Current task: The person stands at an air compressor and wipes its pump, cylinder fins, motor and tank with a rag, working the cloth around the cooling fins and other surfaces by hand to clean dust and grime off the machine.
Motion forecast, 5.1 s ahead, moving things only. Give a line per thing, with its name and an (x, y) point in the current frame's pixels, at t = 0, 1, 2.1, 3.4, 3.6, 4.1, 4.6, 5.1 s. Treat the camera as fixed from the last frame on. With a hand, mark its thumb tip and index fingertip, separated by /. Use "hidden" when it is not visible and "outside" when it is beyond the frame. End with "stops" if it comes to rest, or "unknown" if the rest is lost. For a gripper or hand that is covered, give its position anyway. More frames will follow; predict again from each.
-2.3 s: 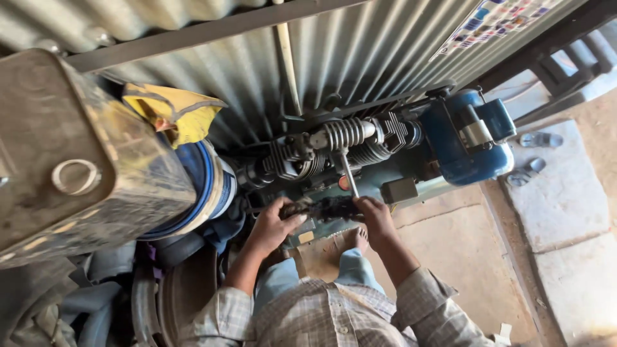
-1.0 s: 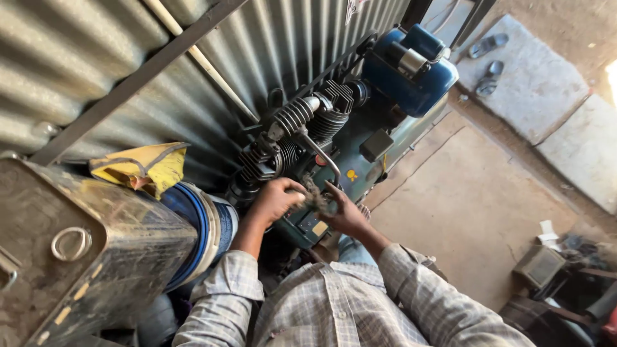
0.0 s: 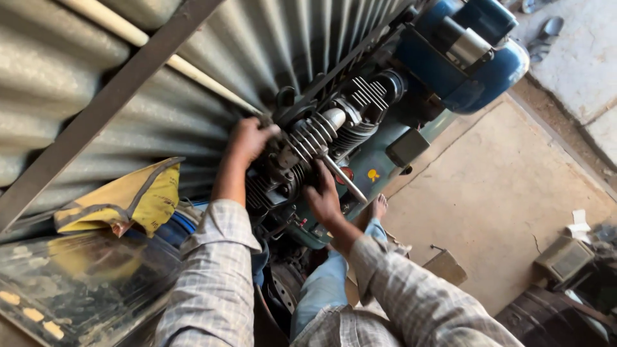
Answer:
dirty dark rag: (272, 132) (344, 223) (287, 173) (275, 111) (306, 196) (271, 138) (261, 137) (233, 117)
left hand: (279, 131)/(274, 129) (342, 222)/(337, 213) (234, 140)/(227, 144) (273, 125)/(266, 111) (277, 154)/(276, 146) (270, 153)/(258, 147) (256, 119)/(241, 124) (201, 89)/(188, 98)
right hand: (307, 185)/(311, 162) (372, 233)/(347, 202) (285, 175)/(290, 168) (328, 178)/(324, 178) (315, 211)/(314, 213) (291, 225)/(301, 226) (308, 209)/(313, 208) (298, 176)/(304, 177)

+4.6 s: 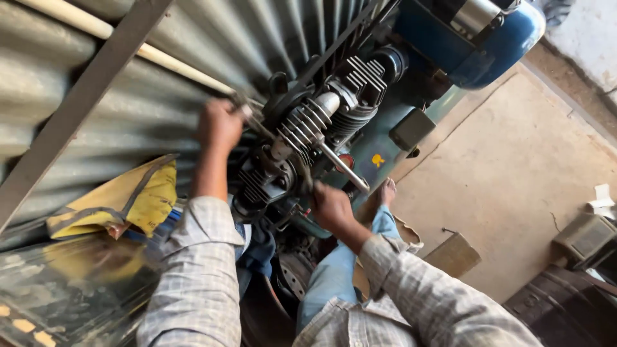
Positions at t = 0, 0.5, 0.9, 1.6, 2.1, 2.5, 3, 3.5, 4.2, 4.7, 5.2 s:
dirty dark rag: (258, 125) (229, 108) (303, 190) (255, 133) (297, 194) (243, 125) (303, 178) (304, 183) (300, 183) (313, 177) (311, 184)
left hand: (252, 108)/(238, 113) (194, 81)/(183, 91) (274, 134)/(271, 128) (238, 116)/(226, 117) (257, 135)/(251, 132) (233, 116)/(223, 119) (242, 119)/(230, 117) (241, 113)/(229, 114) (234, 113)/(230, 115) (255, 115)/(245, 112) (249, 116)/(241, 115)
right hand: (311, 195)/(315, 194) (298, 163)/(304, 164) (315, 228)/(321, 227) (314, 193)/(322, 195) (311, 219)/(316, 219) (308, 203)/(314, 202) (315, 202)/(318, 198) (315, 209)/(321, 208) (314, 212)/(318, 210) (321, 202)/(328, 205) (319, 209)/(326, 209)

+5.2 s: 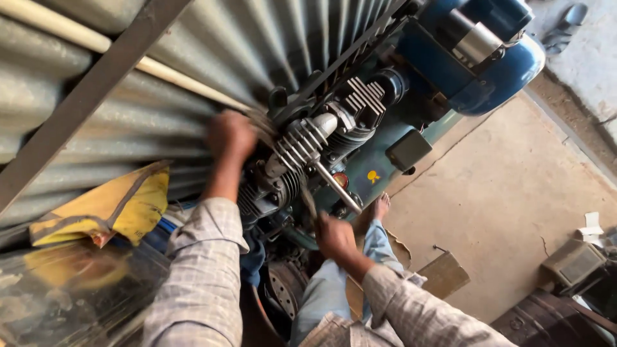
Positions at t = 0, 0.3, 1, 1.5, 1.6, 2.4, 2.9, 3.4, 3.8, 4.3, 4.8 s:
dirty dark rag: (308, 198) (306, 202) (259, 130) (306, 196) (308, 206) (318, 203) (314, 191) (272, 118) (272, 121) (259, 114) (298, 190)
left hand: (248, 126)/(240, 125) (255, 132)/(249, 130) (245, 121)/(239, 119) (260, 127)/(253, 123) (272, 130)/(265, 128) (280, 134)/(275, 126) (285, 113)/(278, 109) (256, 107)/(256, 108) (254, 111)/(253, 109) (243, 105)/(237, 99) (272, 112)/(274, 119)
right hand: (314, 222)/(321, 223) (316, 233)/(320, 232) (312, 208)/(318, 209) (312, 226)/(313, 227) (322, 238)/(319, 237) (325, 236)/(324, 233) (327, 239)/(328, 234) (317, 203)/(320, 205) (316, 200)/(322, 203) (311, 198)/(313, 197) (294, 219)/(294, 220)

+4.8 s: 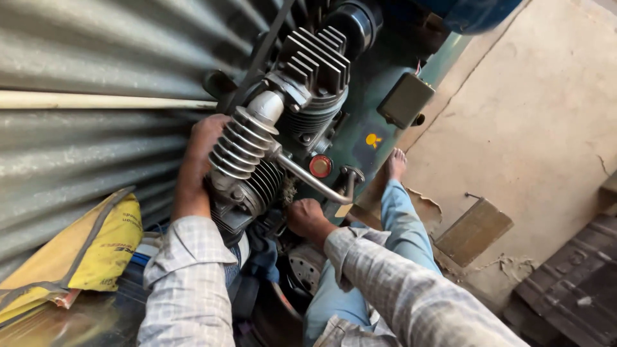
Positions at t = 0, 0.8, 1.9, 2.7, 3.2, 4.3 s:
dirty dark rag: (288, 193) (230, 95) (224, 110) (206, 100) (298, 175) (297, 200)
left hand: (235, 120)/(240, 126) (232, 113)/(227, 110) (210, 107)/(197, 107) (207, 112)/(195, 118) (242, 119)/(244, 115) (222, 119)/(227, 117)
right hand: (295, 221)/(296, 221) (322, 214)/(323, 212) (299, 203)/(302, 199) (300, 212)/(303, 213) (342, 220)/(347, 219) (306, 221)/(307, 218)

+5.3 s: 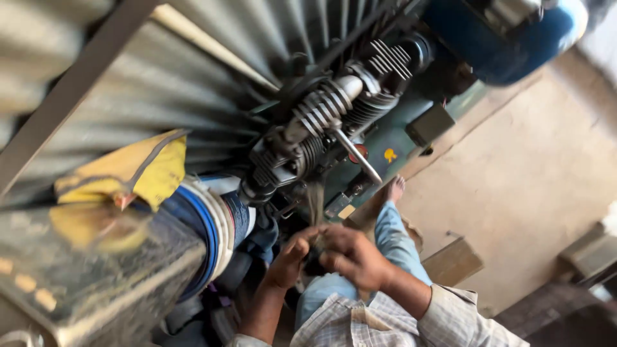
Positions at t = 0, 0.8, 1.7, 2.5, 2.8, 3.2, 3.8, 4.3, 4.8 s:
dirty dark rag: (315, 207) (317, 274) (316, 194) (331, 213) (329, 197) (338, 234) (321, 172) (353, 155) (327, 156)
left hand: (305, 247)/(333, 236) (233, 322)/(249, 313) (300, 219)/(302, 215) (349, 233)/(323, 195) (337, 239)/(332, 221) (329, 271)/(324, 244) (298, 183)/(297, 181) (313, 150)/(299, 144) (297, 178)/(293, 174)
right hand: (325, 262)/(329, 260) (384, 233)/(374, 238) (343, 165)/(341, 175) (309, 205)/(306, 207) (343, 155)/(312, 126) (369, 201)/(366, 189) (344, 162)/(351, 165) (331, 160)/(329, 163) (339, 122)/(332, 130)

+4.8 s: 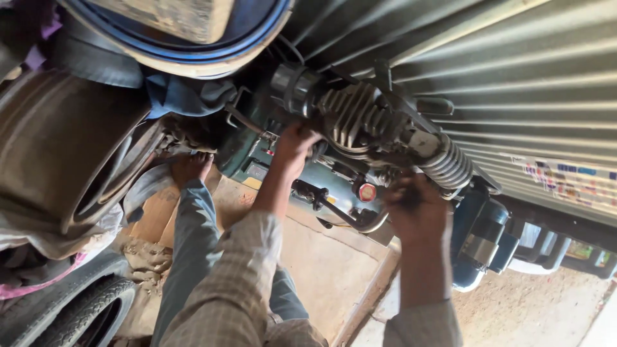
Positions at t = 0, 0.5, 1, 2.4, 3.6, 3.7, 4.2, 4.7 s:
dirty dark rag: (362, 162) (381, 172) (363, 174) (378, 165) (338, 144) (342, 146) (332, 168) (364, 162)
left hand: (317, 129)/(315, 121) (334, 112)/(333, 104) (329, 107)/(332, 105) (328, 101)/(319, 89) (335, 92)/(333, 86) (332, 93)/(329, 87) (295, 124)/(294, 120) (311, 102)/(307, 99)
right hand: (415, 176)/(404, 170) (404, 181)/(396, 171) (373, 166)/(370, 164) (380, 167)/(386, 161) (344, 153)/(348, 150) (349, 159)/(351, 149) (372, 216)/(372, 210) (387, 184)/(386, 178)

